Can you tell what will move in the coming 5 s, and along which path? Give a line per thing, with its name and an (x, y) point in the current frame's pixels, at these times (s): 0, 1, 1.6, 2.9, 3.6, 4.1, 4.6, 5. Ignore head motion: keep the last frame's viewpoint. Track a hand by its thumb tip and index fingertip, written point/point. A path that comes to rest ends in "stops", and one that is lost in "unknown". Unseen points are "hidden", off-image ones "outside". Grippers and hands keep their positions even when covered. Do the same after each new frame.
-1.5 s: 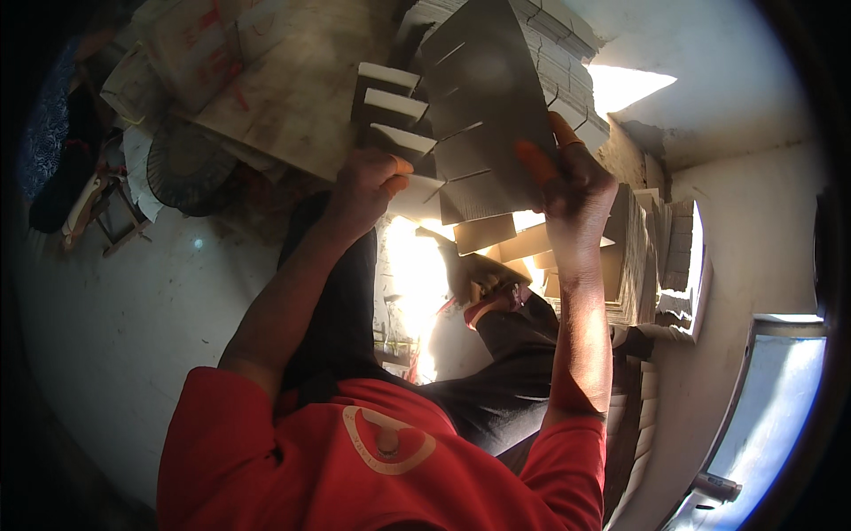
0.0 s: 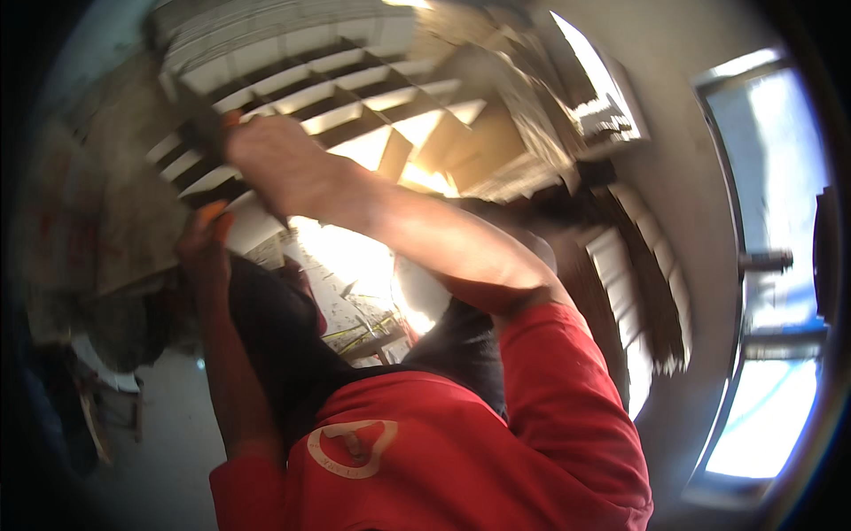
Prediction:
cardboard divider grid: (339, 126) (345, 136) (505, 133) (623, 292) stops
short slotted cardboard sheet: (219, 143) (236, 165) hidden hidden hidden hidden hidden hidden
short slotted cardboard sheet: hidden hidden hidden (493, 135) (478, 113) (480, 15) (473, 13) (469, 16)
left hand: (226, 218)/(222, 205) (249, 177)/(233, 103) (214, 211)/(210, 177) (351, 234)/(360, 202) (295, 175)/(293, 147) (341, 51)/(340, 20) (340, 37)/(347, 30) (341, 34)/(343, 31)
right hand: (258, 177)/(249, 169) (318, 89)/(348, 56) (296, 212)/(297, 178) (625, 347)/(638, 326) (504, 135)/(520, 120) (505, 74)/(524, 58) (491, 68)/(511, 50) (490, 74)/(503, 55)

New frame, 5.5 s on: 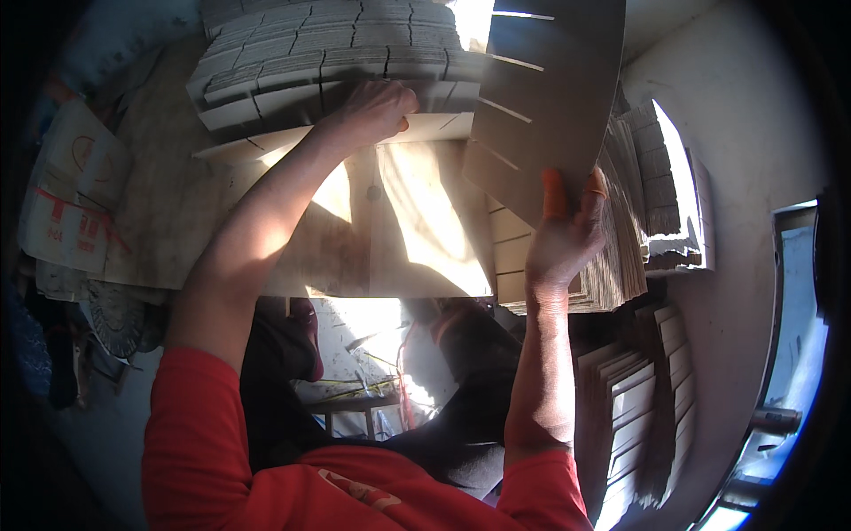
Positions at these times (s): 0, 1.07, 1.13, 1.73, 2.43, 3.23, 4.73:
short slotted cardboard sheet: (545, 104) (503, 105) (504, 106) (518, 80) (497, 96) (500, 93) (487, 114)
long slotted cardboard strip: (346, 134) (372, 180) (368, 181) (398, 210) (392, 223) (402, 243) (397, 249)
long slotted cardboard strip: hidden (342, 92) (342, 92) (337, 104) (339, 130) (395, 196) (391, 209)
long slotted cardboard strip: hidden hidden hidden hidden (333, 92) (333, 104) (334, 125)
left hand: (397, 122)/(396, 118) (443, 192)/(443, 191) (445, 200)/(442, 196) (394, 76)/(402, 63) (418, 120)/(427, 117) (395, 78)/(401, 55) (411, 120)/(420, 116)
right hand: (557, 182)/(584, 155) (522, 175)/(539, 151) (517, 174)/(529, 153) (521, 176)/(531, 159) (517, 184)/(522, 164) (504, 187)/(511, 177) (501, 197)/(503, 178)

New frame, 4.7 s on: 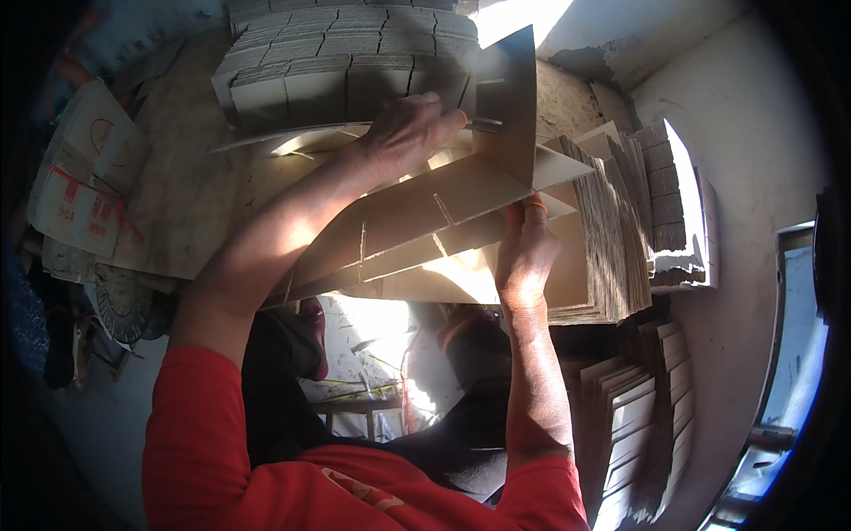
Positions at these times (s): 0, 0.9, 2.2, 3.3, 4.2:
short slotted cardboard sheet: (508, 126) (498, 131) (510, 132) (499, 139) (482, 158)
long slotted cardboard strip: (412, 252) (406, 253) (411, 268) (419, 292) (393, 291)
long slotted cardboard strip: (412, 212) (399, 217) (410, 234) (403, 259) (386, 257)
long slotted cardboard strip: (359, 127) (373, 149) (409, 185) (395, 201) (385, 209)
long slotted cardboard strip: (356, 93) (356, 93) (357, 103) (360, 124) (363, 130)
left hand: (433, 128)/(442, 124) (455, 139)/(440, 113) (421, 76)/(425, 73) (411, 104)/(415, 104) (409, 118)/(415, 116)
right hand: (517, 207)/(519, 189) (508, 211)/(515, 189) (515, 214)/(519, 207) (515, 231)/(524, 203) (503, 237)/(511, 220)

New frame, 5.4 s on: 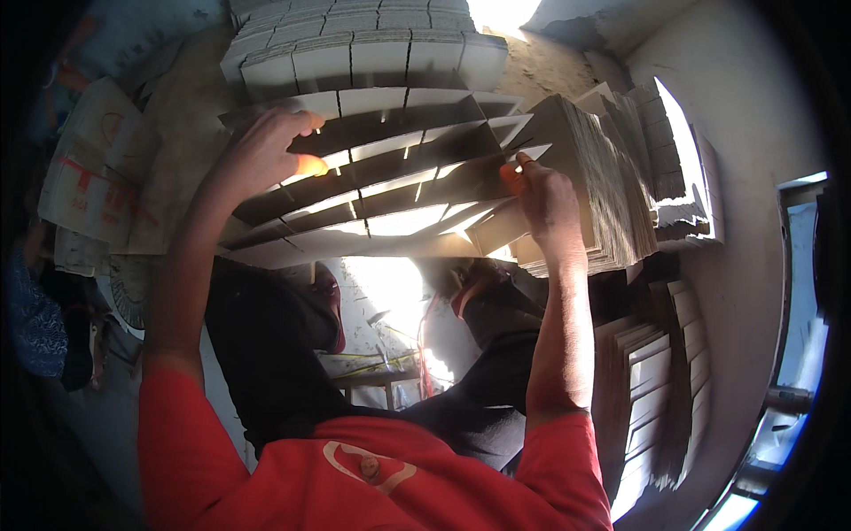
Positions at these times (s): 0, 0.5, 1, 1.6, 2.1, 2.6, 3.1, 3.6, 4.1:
long slotted cardboard strip: (379, 202) (377, 202) (373, 182) (367, 181) (361, 182) (359, 176) (350, 167) stops
long slotted cardboard strip: (379, 165) (375, 165) (372, 149) (356, 138) (340, 136) (344, 128) (336, 119) (342, 125) (338, 129)
long slotted cardboard strip: (379, 117) (374, 123) (363, 110) (345, 105) (335, 104) (334, 97) (327, 90) (332, 97) (329, 101)
short slotted cardboard sheet: (552, 173) (553, 181) (581, 149) (509, 128) (485, 124) (465, 119) (427, 129) (428, 138) (429, 147)
left hand: (315, 160)/(315, 125) (293, 154)/(295, 130) (301, 156)/(317, 143) (349, 200)/(351, 194) (368, 211)/(366, 203) (378, 210)/(374, 204) (377, 203)/(376, 198) (378, 201)/(375, 198) (384, 182)/(382, 164)
right hand: (523, 170)/(531, 168) (579, 206)/(592, 188) (611, 190)/(625, 190) (570, 154)/(590, 106) (546, 147)/(562, 102) (522, 143)/(531, 97) (470, 172)/(468, 105) (466, 188)/(461, 116) (467, 195)/(470, 123)

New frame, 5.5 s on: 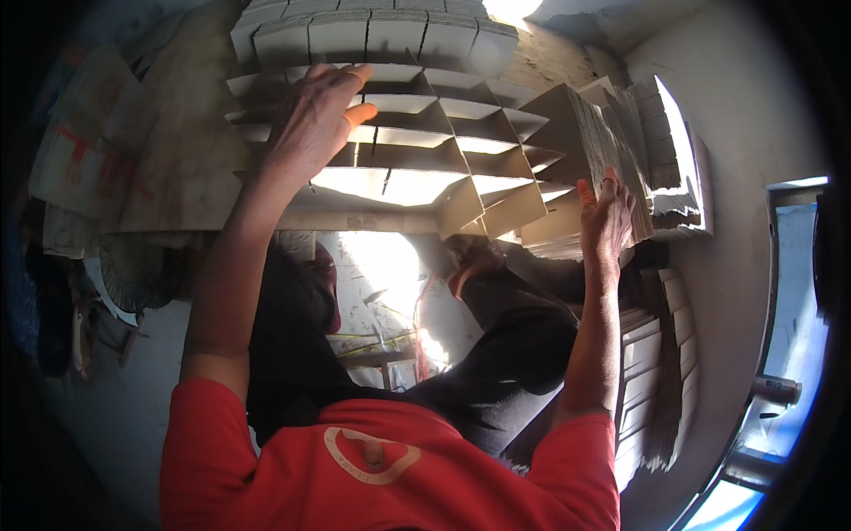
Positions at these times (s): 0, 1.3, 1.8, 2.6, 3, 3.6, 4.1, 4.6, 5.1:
long slotted cardboard strip: (392, 157) (360, 158) (344, 158) (338, 156) (337, 156) (346, 157) (344, 161) (366, 160) (366, 160)
long slotted cardboard strip: (392, 122) (351, 114) (323, 114) (324, 115) (307, 113) (317, 115) (326, 116) (364, 121) (364, 121)
long slotted cardboard strip: (386, 82) (341, 78) (314, 80) (307, 79) (297, 77) (312, 76) (318, 77) (357, 80) (357, 80)
short slotted cardboard sheet: (558, 166) (511, 72) (397, 91) (377, 104) (361, 121) (363, 123) (373, 141) (372, 150) (372, 150)
short slotted cardboard sheet: hidden hidden hidden hidden (548, 161) (548, 161) (548, 161) (560, 163) (580, 131)
left hand: (372, 111)/(377, 68) (338, 177)/(336, 171) (331, 181)/(335, 175) (333, 179)/(348, 165) (340, 177)/(331, 174) (333, 177)/(353, 162) (334, 176)/(354, 162) (337, 183)/(338, 147) (291, 177)/(282, 143)
right hand: (583, 183)/(605, 172) (585, 137)/(616, 108) (479, 133)/(518, 72) (462, 137)/(486, 73) (425, 149)/(431, 83) (424, 162)/(430, 90) (413, 187)/(403, 122) (584, 183)/(604, 165) (603, 182)/(623, 181)

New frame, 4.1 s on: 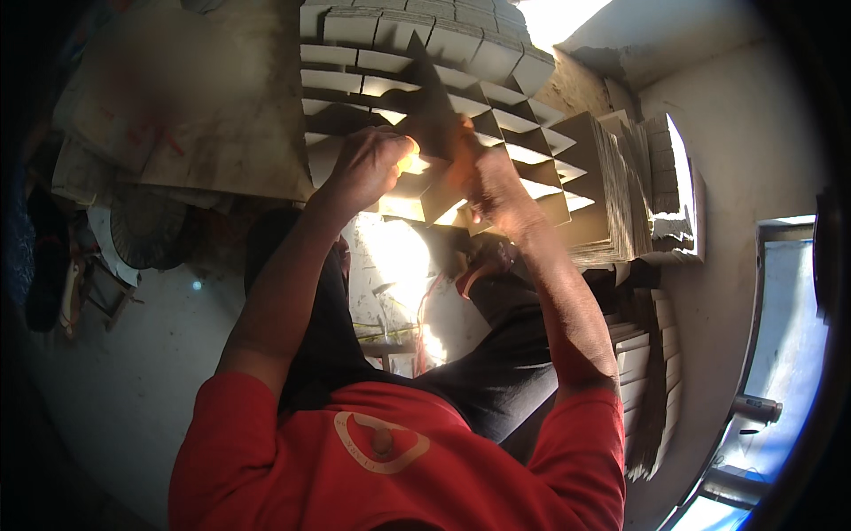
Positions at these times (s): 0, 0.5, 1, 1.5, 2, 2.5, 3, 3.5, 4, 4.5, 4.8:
long slotted cardboard strip: (406, 146) (432, 147) (432, 147) hidden hidden hidden hidden hidden hidden hidden hidden
long slotted cardboard strip: (399, 102) (439, 113) (439, 113) hidden hidden hidden hidden hidden hidden hidden hidden
long slotted cardboard strip: (396, 66) (437, 77) (437, 77) hidden hidden hidden hidden hidden hidden hidden hidden
short slotted cardboard sheet: (495, 139) (495, 151) (495, 151) hidden hidden hidden (481, 129) (480, 133) (476, 141) hidden hidden
short slotted cardboard sheet: (439, 133) (435, 141) (435, 141) hidden hidden hidden hidden (429, 124) (420, 127) hidden hidden
short slotted cardboard sheet: (581, 175) (579, 179) (598, 154) (443, 77) (397, 84) (359, 99) (362, 105) (356, 129) (354, 117) hidden hidden
cardboard divider grid: hidden hidden hidden (395, 133) (395, 133) (418, 127) (419, 131) (419, 132) (419, 131) (464, 162) (481, 188)
left hand: (388, 160)/(409, 150) (393, 165)/(402, 132) (350, 152)/(350, 119) (352, 155)/(355, 140) (356, 151)/(360, 139) (358, 150)/(363, 137) (357, 149)/(360, 136) (354, 151)/(357, 132) (354, 150)/(375, 91) (311, 149)/(312, 128) (308, 159)/(312, 139)
right hand: (460, 180)/(459, 122) (597, 199)/(615, 186) (613, 201)/(629, 202) (501, 127)/(538, 72) (448, 111)/(472, 57) (395, 125)/(409, 68) (398, 132)/(393, 100) (376, 172)/(389, 121) (444, 104)/(478, 95) (407, 155)/(408, 139) (390, 193)/(391, 168)

